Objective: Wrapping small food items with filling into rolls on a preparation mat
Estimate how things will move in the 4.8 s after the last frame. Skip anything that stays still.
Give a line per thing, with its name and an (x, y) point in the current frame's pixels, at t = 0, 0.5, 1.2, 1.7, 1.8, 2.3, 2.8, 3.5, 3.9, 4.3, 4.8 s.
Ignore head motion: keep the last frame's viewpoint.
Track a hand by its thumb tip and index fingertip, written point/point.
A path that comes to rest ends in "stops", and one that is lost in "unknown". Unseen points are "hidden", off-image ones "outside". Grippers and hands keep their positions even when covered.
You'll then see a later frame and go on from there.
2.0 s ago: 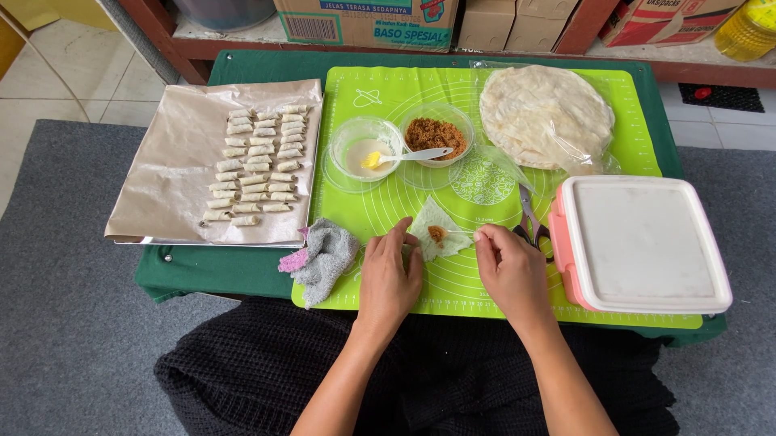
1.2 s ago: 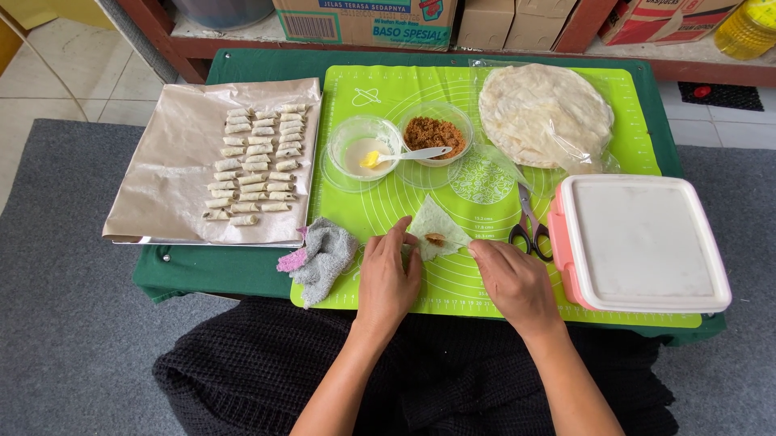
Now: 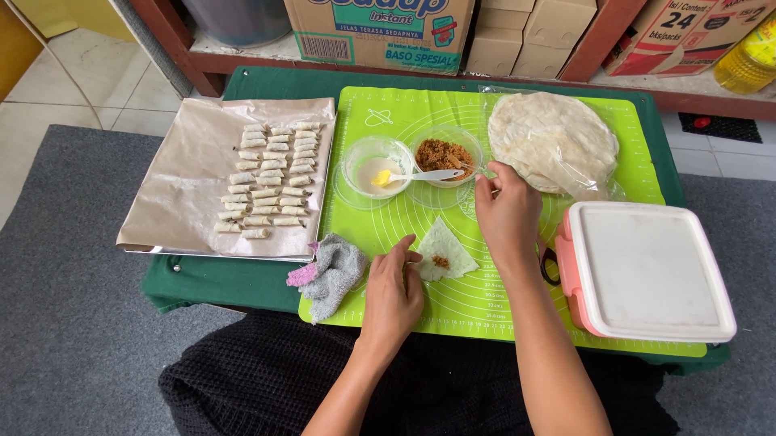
pastry brush with yellow bristles: (417, 177) (408, 170) (423, 177) (436, 165) (435, 162) (445, 169) (457, 162) (488, 214) stops
left hand: (410, 272)/(413, 239) (397, 242)/(381, 209) (389, 230)/(364, 209) (389, 232)/(364, 209) (391, 231)/(366, 208) (392, 231)/(367, 206) (397, 242)/(368, 210) (414, 271)/(407, 230) stops
right hand: (483, 179)/(488, 167) (420, 172)/(427, 149) (437, 170)/(437, 160) (458, 148)/(463, 145) (457, 144)/(460, 146) (468, 144)/(470, 140) (499, 142)/(501, 139) (520, 200)/(525, 201) (520, 202)/(526, 203) (526, 202)/(530, 203) (528, 200)/(534, 201)

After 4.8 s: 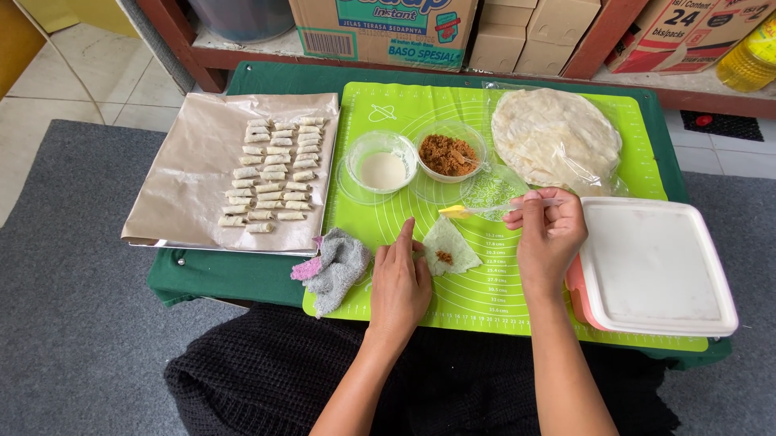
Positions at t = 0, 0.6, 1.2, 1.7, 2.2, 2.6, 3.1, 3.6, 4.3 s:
pastry brush with yellow bristles: (495, 207) (489, 211) (495, 205) (468, 166) (424, 171) stops
left hand: (420, 264)/(411, 221) (419, 264)/(410, 220) (421, 265)/(410, 220) (420, 264)/(409, 221) (412, 262)/(403, 222) (415, 270)/(411, 255) stops
right hand: (532, 194)/(537, 194) (522, 195)/(526, 196) (527, 189)/(532, 190) (505, 157)/(515, 155) (447, 174)/(459, 152) (462, 254)/(460, 244) (449, 269)/(444, 268) (448, 273)/(440, 273) (448, 273)/(438, 267)

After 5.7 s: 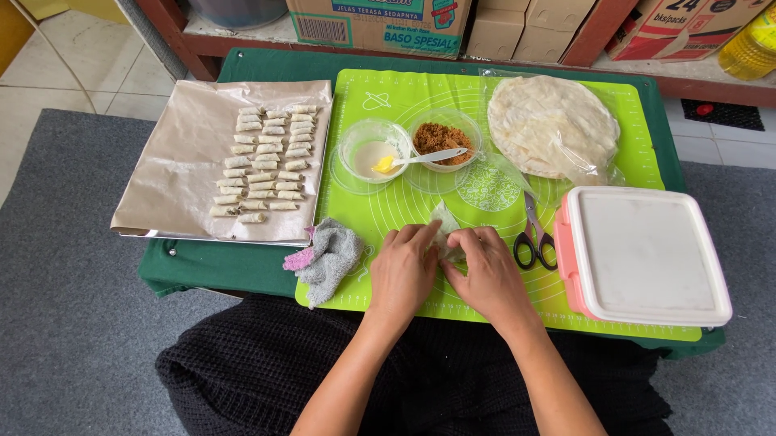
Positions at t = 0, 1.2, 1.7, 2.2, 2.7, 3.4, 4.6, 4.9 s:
left hand: (431, 250)/(438, 225) (434, 247)/(437, 246) (437, 247)/(441, 237) (441, 246)/(442, 236) (440, 246)/(441, 237) (435, 239)/(439, 234) (425, 248)/(442, 238) (419, 244)/(434, 231)
right hand: (442, 266)/(451, 248) (443, 266)/(447, 246) (471, 248)/(468, 237) (464, 256)/(473, 253) (454, 245)/(453, 237) (454, 250)/(451, 234) (445, 252)/(442, 246) (443, 254)/(441, 243)

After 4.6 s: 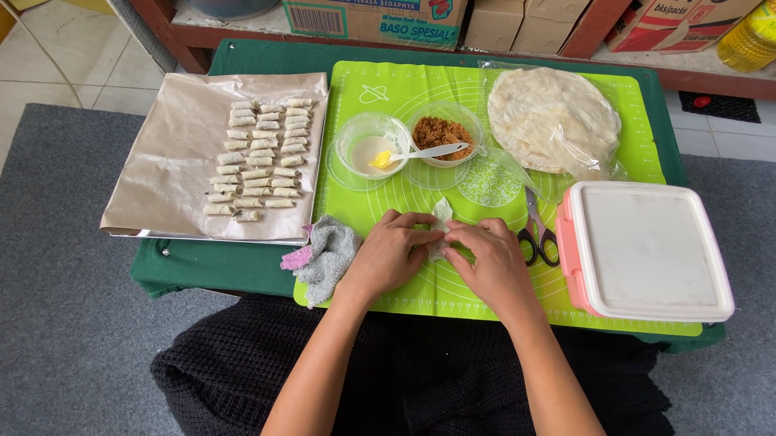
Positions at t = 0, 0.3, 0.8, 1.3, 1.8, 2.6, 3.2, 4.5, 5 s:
left hand: (426, 246)/(444, 236) (420, 242)/(435, 229) (419, 257)/(421, 245) (424, 252)/(438, 243) (429, 254)/(434, 257) (432, 250)/(433, 247) (434, 251)/(432, 248) (432, 243)/(432, 243) (431, 235)/(431, 237)

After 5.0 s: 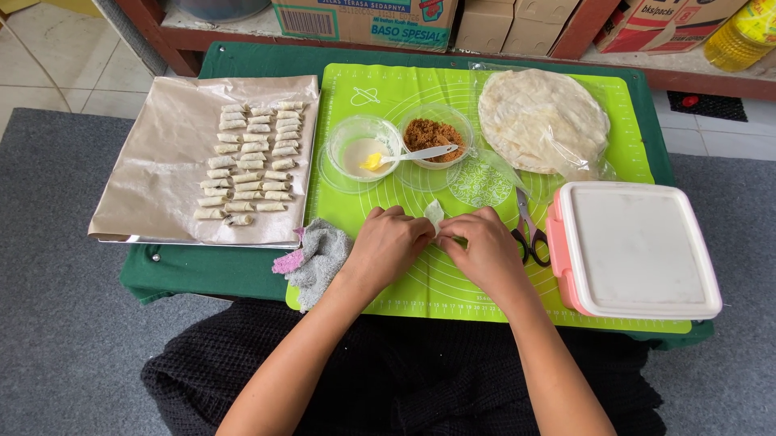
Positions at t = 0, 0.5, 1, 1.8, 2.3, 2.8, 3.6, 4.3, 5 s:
small pastry wrapper with filling: (434, 219) (434, 218) (433, 217) (435, 215) (435, 212) (433, 211) (434, 207) stops
left hand: (423, 237)/(423, 239) (424, 239)/(426, 238) (423, 236)/(425, 236) (425, 232)/(426, 232) (425, 230)/(426, 224) (425, 226)/(424, 223) (427, 217)/(428, 215) (427, 212)/(427, 209) (428, 205)/(427, 204)
right hand: (440, 240)/(439, 240) (442, 237)/(438, 234) (442, 238)/(440, 236) (440, 235)/(440, 232) (443, 232)/(445, 234) (441, 228)/(441, 227) (443, 223)/(444, 224) (446, 212)/(443, 216) (447, 208)/(445, 210)

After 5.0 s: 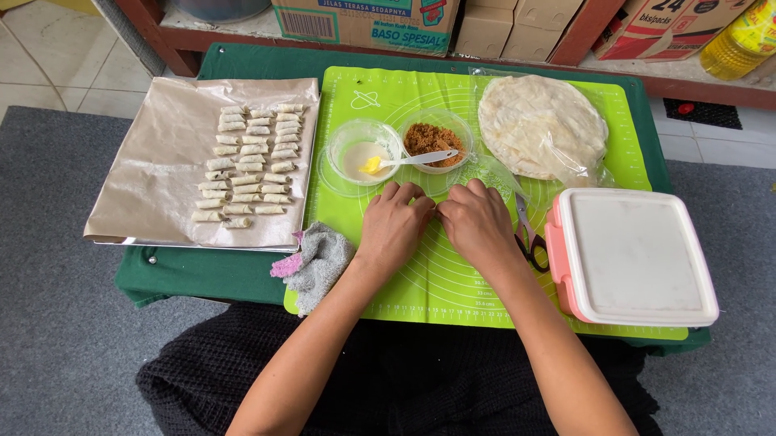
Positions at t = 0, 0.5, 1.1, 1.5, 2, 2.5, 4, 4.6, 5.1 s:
small pastry wrapper with filling: (435, 208) (433, 205) (433, 202) (433, 201) (433, 204) (431, 206) (248, 221) (253, 223) (252, 225)
left hand: (428, 210)/(427, 209) (424, 209)/(426, 210) (422, 208)/(427, 208) (417, 206)/(424, 205) (420, 208)/(422, 209) (418, 211)/(423, 209) (236, 232)/(243, 226) stops
right hand: (447, 214)/(445, 215) (447, 211)/(442, 209) (445, 207)/(441, 208) (447, 201)/(439, 203) (444, 210)/(441, 207) (432, 219)/(441, 206) (260, 228)/(270, 220) (259, 229)/(267, 226) (270, 223)/(270, 219)

